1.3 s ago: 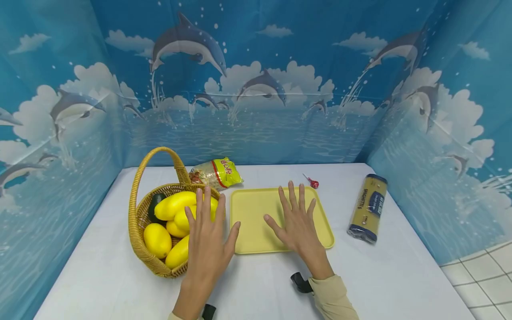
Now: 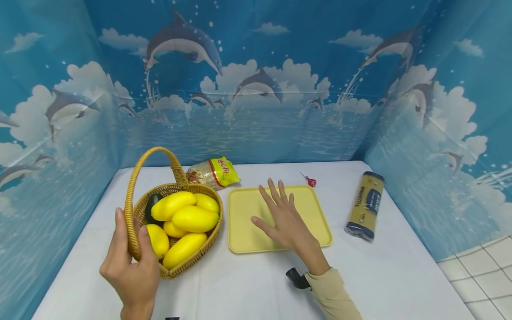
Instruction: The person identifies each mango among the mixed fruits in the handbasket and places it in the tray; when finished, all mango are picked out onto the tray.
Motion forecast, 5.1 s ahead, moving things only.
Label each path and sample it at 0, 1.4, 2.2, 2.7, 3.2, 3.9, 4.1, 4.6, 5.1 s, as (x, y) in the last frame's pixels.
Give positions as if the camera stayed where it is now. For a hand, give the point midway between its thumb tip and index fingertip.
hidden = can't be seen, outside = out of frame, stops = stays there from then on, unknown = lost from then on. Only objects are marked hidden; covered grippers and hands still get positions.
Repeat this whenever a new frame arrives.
yellow mango with greenish tip: (195, 220) (195, 220) (195, 220) (191, 219) (190, 220) (195, 212) (201, 206) (229, 189) (244, 192)
left hand: (139, 217) (145, 245) (145, 244) (145, 247) stops
right hand: (264, 202) (227, 204) (208, 209) (200, 216) (199, 219) (205, 211) (211, 205) (238, 187) (252, 187)

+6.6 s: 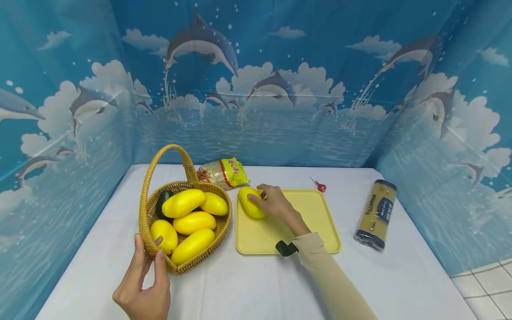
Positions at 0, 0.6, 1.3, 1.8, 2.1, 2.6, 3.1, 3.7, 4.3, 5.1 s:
yellow mango: (183, 203) (183, 203) (183, 203) (183, 203) (182, 204) (182, 204) (183, 202) (193, 194) (224, 185) (263, 186)
right hand: (261, 192) (264, 182) (220, 187) (197, 195) (191, 197) (188, 200) (189, 198) (199, 192) (225, 185) (261, 181)

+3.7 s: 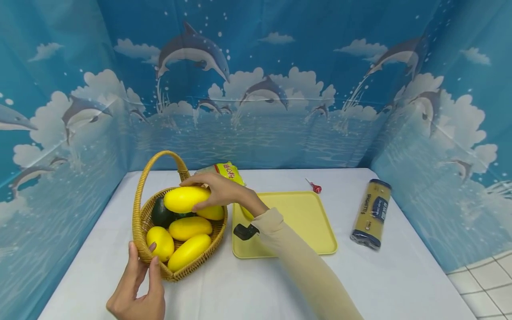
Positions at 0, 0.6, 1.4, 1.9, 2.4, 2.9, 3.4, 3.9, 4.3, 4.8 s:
yellow mango: (186, 199) (215, 189) (254, 189) (269, 190) (272, 198) stops
right hand: (194, 197) (220, 189) (256, 184) (269, 183) (275, 190) (274, 191) (274, 189) (276, 183) (273, 174) (246, 179)

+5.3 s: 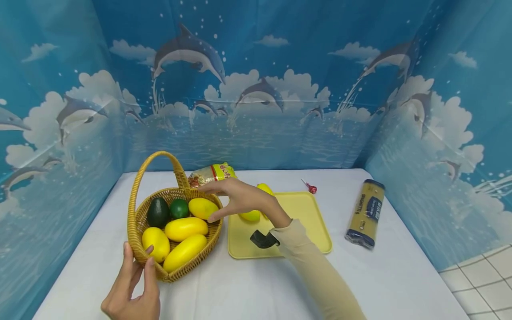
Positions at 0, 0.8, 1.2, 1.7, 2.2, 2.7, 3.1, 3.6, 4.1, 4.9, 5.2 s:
yellow mango: (186, 229) (186, 229) (186, 229) (186, 229) (186, 231) (187, 231) (186, 230) (184, 224) (180, 214) (206, 195) (226, 195)
right hand: (211, 204) (185, 227) (174, 227) (169, 232) (173, 233) (175, 232) (174, 230) (177, 223) (175, 210) (208, 181) (230, 180)

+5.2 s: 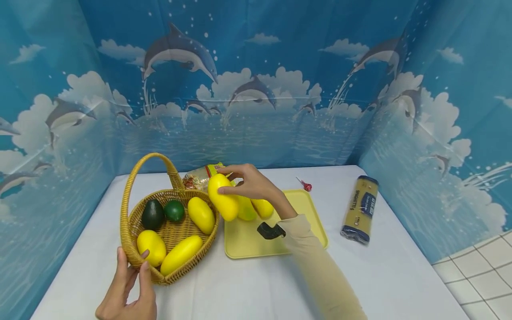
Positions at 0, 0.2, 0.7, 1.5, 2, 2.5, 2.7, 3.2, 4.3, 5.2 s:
yellow mango: (223, 197) (240, 196) (272, 193) (281, 200) stops
right hand: (226, 182) (244, 180) (279, 178) (288, 186) (286, 187) (287, 186) (288, 181) (255, 176) (188, 204) (196, 214)

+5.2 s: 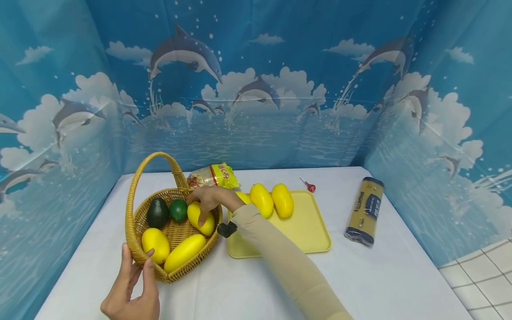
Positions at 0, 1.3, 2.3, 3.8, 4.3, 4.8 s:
yellow mango: (201, 219) (207, 205) (293, 185) (304, 200) stops
right hand: (199, 213) (210, 198) (302, 177) (312, 192) stops

